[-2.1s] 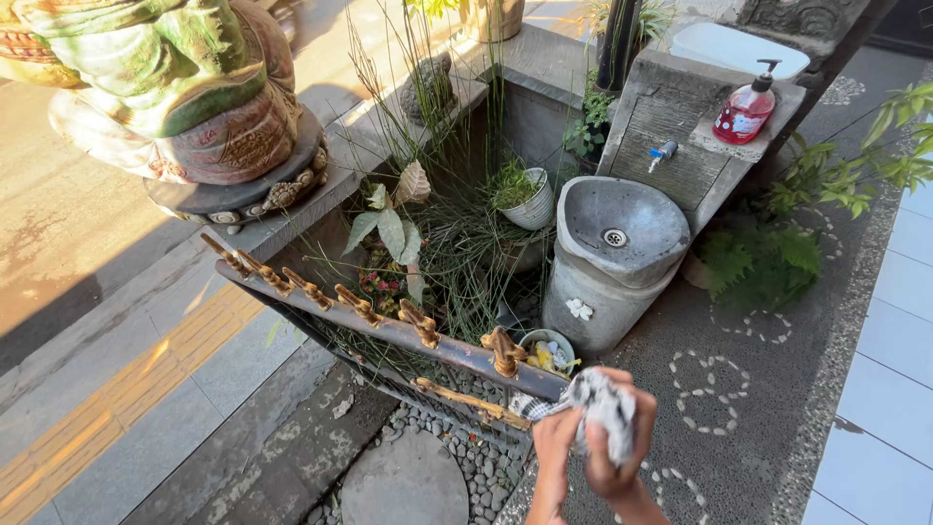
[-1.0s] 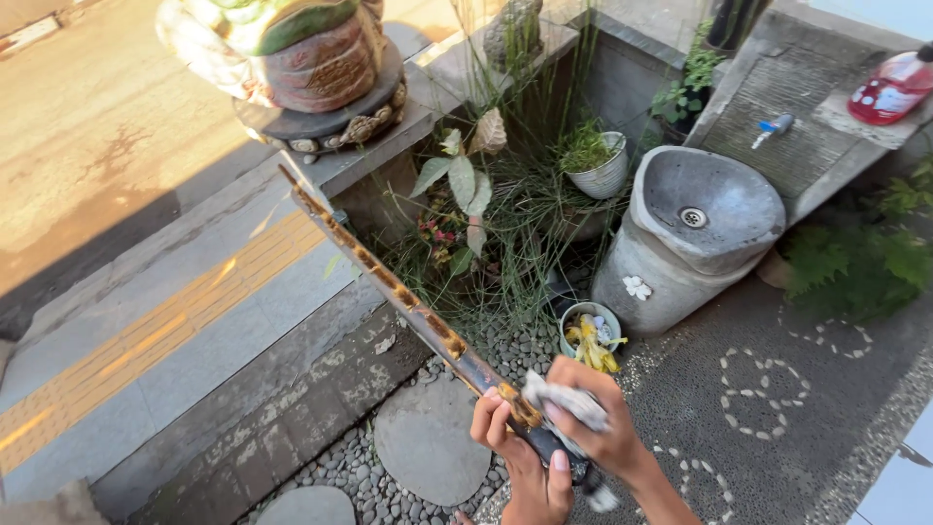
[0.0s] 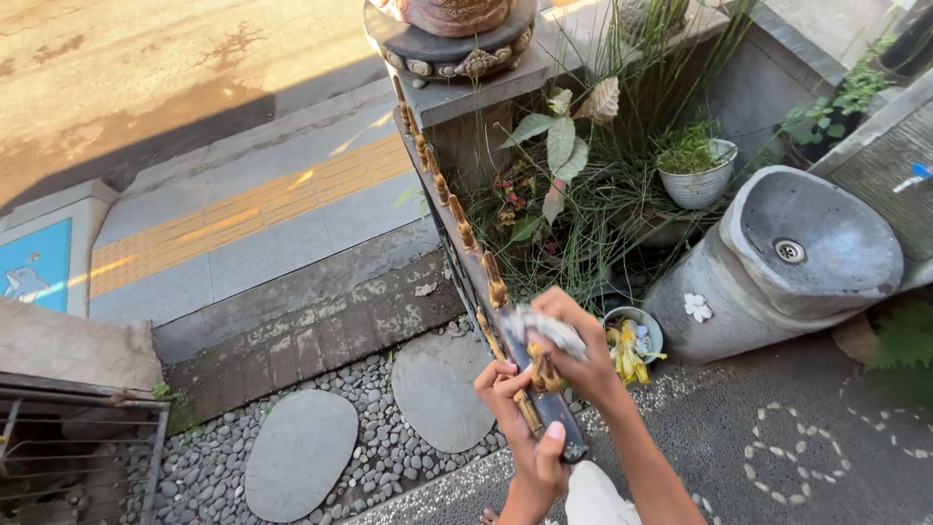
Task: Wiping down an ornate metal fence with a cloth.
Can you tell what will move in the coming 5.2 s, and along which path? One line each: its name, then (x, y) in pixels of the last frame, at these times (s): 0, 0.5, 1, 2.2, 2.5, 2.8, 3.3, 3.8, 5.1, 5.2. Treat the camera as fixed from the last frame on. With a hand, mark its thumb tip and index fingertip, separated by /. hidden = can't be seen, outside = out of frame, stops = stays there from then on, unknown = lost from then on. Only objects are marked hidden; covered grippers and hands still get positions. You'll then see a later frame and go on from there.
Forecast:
grey and white checked cloth: (545, 331) (557, 367) (528, 270) (536, 297) (522, 289) (521, 289) (502, 242) (497, 232) (504, 258) (498, 248)
left hand: (559, 423)/(527, 374) (539, 443)/(507, 400) (575, 394)/(525, 360) (523, 426)/(504, 401) (523, 429)/(507, 406) (523, 430)/(506, 407) (511, 442)/(498, 418) (507, 459)/(493, 435) (494, 479)/(488, 458) (496, 485)/(485, 464)
right hand: (530, 330)/(536, 323) (546, 374)/(561, 346) (520, 271)/(524, 271) (520, 290)/(520, 277) (503, 285)/(503, 276) (512, 284)/(509, 272) (500, 251)/(500, 240) (491, 231)/(493, 228) (496, 259)/(497, 260) (492, 250)/(493, 255)

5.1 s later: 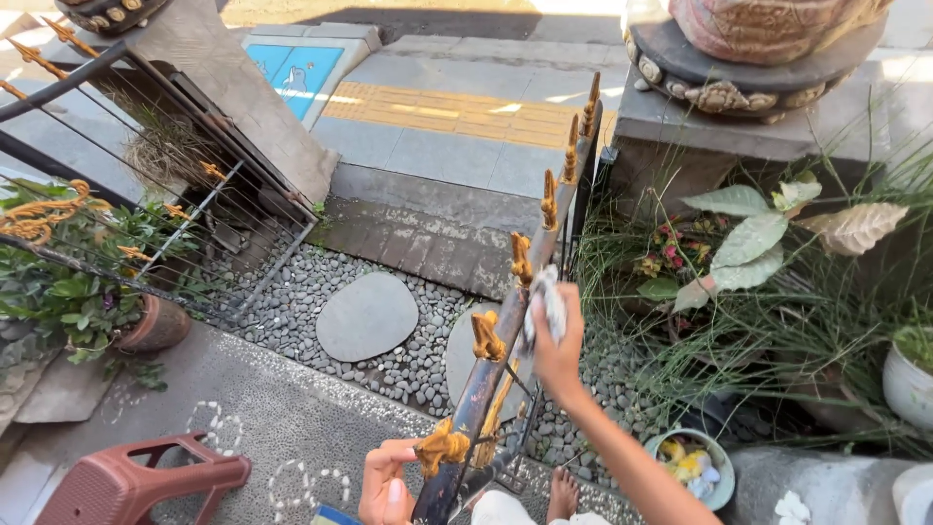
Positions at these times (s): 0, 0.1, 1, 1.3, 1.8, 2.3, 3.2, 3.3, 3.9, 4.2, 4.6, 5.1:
grey and white checked cloth: (547, 305) (548, 291) (494, 418) (487, 461) (517, 332) (506, 345) (472, 448) (484, 438) (491, 420) (494, 419) (494, 415) (533, 321)
left hand: (398, 475)/(411, 455) (397, 481)/(407, 457) (414, 473)/(422, 447) (411, 471)/(419, 444) (415, 469)/(426, 444) (414, 474)/(422, 447) (430, 480)/(435, 420) (425, 474)/(440, 414) (437, 463)/(456, 411) (437, 458)/(455, 412) (442, 456)/(454, 412) (435, 463)/(448, 428)
right hand: (537, 300)/(541, 301) (539, 289)/(541, 294) (489, 423)/(492, 411) (478, 470)/(492, 458) (504, 324)/(520, 314) (486, 335)/(513, 327) (451, 459)/(473, 427) (458, 454)/(477, 426) (467, 422)/(499, 410) (471, 422)/(499, 406) (472, 414)/(496, 403) (519, 316)/(550, 306)

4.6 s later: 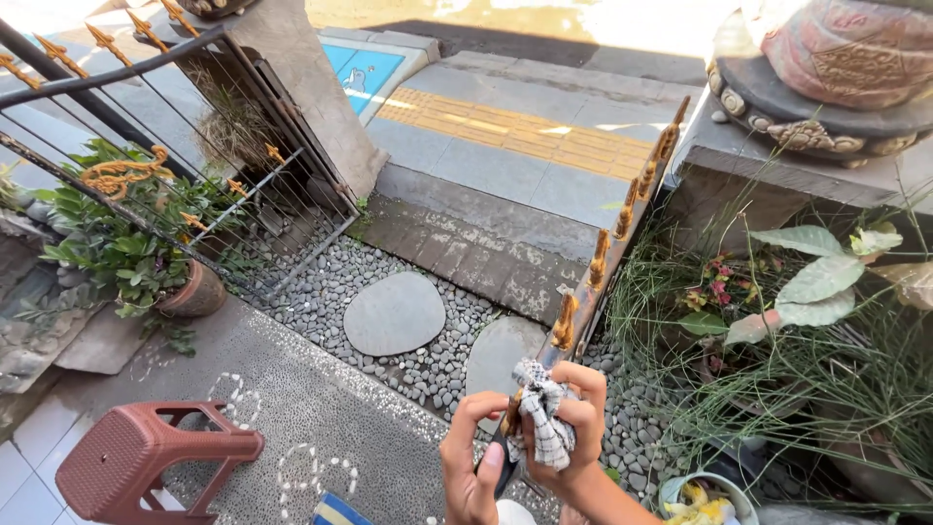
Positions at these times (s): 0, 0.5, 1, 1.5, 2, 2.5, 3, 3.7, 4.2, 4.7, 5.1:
grey and white checked cloth: (544, 413) (593, 324) (563, 390) (570, 373) (595, 320) (575, 356) (595, 312) (597, 303) (572, 357) (597, 302) (597, 322)
left hand: (494, 444)/(504, 404) (480, 451)/(491, 420) (467, 458)/(481, 430) (457, 459)/(471, 426) (451, 468)/(463, 435) (447, 461)/(460, 434) (437, 465)/(450, 440) (437, 464)/(450, 436) (440, 457)/(454, 437) (436, 460)/(449, 438) (445, 454)/(457, 430)
right hand: (521, 409)/(547, 400) (578, 318)/(612, 311) (528, 405)/(555, 394) (566, 363)/(584, 356) (586, 320)/(591, 322) (569, 344)/(578, 342) (583, 320)/(593, 311) (586, 309)/(597, 301) (567, 341)/(578, 331) (585, 313)/(595, 298) (587, 324)/(588, 320)

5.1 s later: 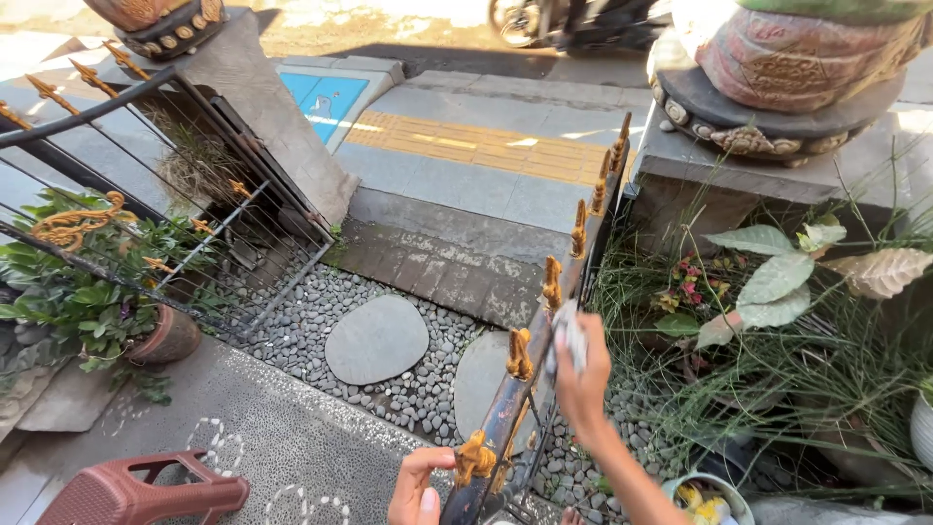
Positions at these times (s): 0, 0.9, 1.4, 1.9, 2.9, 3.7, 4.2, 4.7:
grey and white checked cloth: (569, 338) (569, 449) outside (530, 452) (586, 313) (597, 286) (583, 289) (590, 226)
left hand: (430, 484)/(440, 458) (509, 499)/(501, 468) outside (521, 478)/(549, 450) (587, 321)/(587, 296) (589, 305)/(594, 276) (575, 304)/(573, 281) (582, 261)/(585, 240)
right hand: (560, 341)/(560, 337) (563, 438)/(564, 418) unknown

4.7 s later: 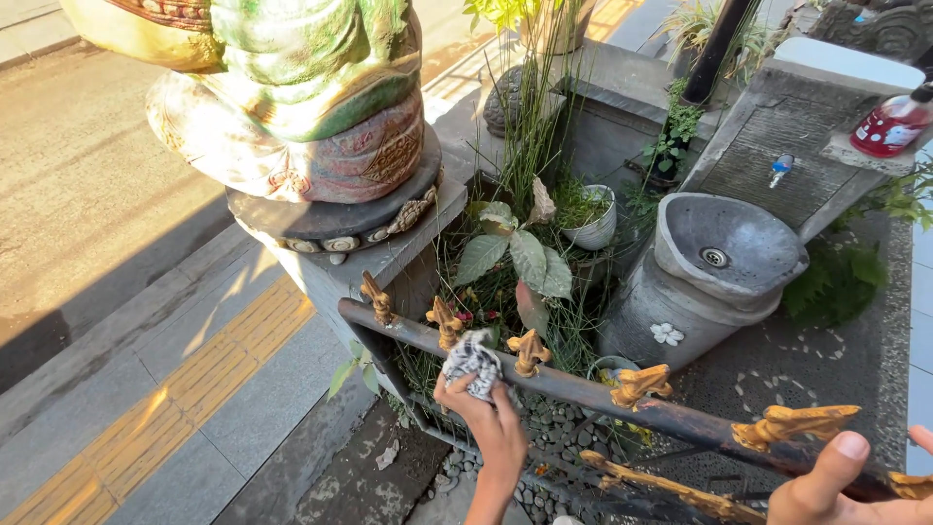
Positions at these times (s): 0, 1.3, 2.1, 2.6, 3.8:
grey and white checked cloth: (472, 363) (519, 376) (408, 313) (434, 333) (357, 312)
left hand: (506, 386)/(491, 374) (528, 394)/(511, 380) (420, 330)/(404, 324) (445, 343)/(433, 325) (366, 320)/(350, 316)
right hand: (848, 449)/(881, 445) (855, 445)/(892, 448) (818, 457)/(835, 453) (708, 402)/(806, 403) (731, 442)/(774, 441)

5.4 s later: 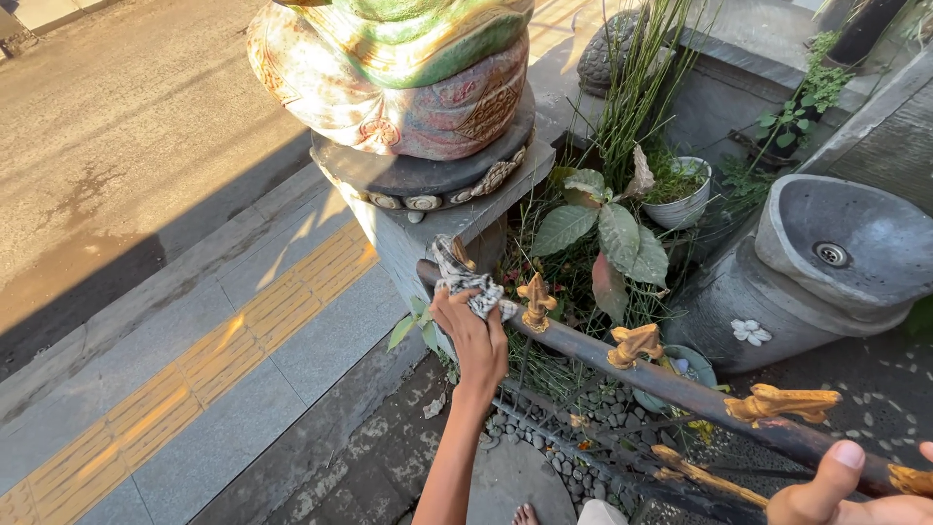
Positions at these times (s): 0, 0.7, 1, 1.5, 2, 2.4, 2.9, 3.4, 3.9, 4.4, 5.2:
grey and white checked cloth: (466, 280) (523, 310) (528, 320) (529, 307) (636, 363) (625, 358) (620, 361) (606, 358) (717, 414) (723, 389) (712, 423)
left hand: (491, 305)/(470, 295) (545, 323)/(501, 302) (543, 327)/(515, 307) (542, 319)/(523, 304) (643, 404)/(616, 356) (637, 385)/(625, 354) (623, 381)/(610, 351) (609, 375)/(600, 355) (731, 437)/(728, 410) (734, 444)/(742, 399) (723, 462)/(711, 414)

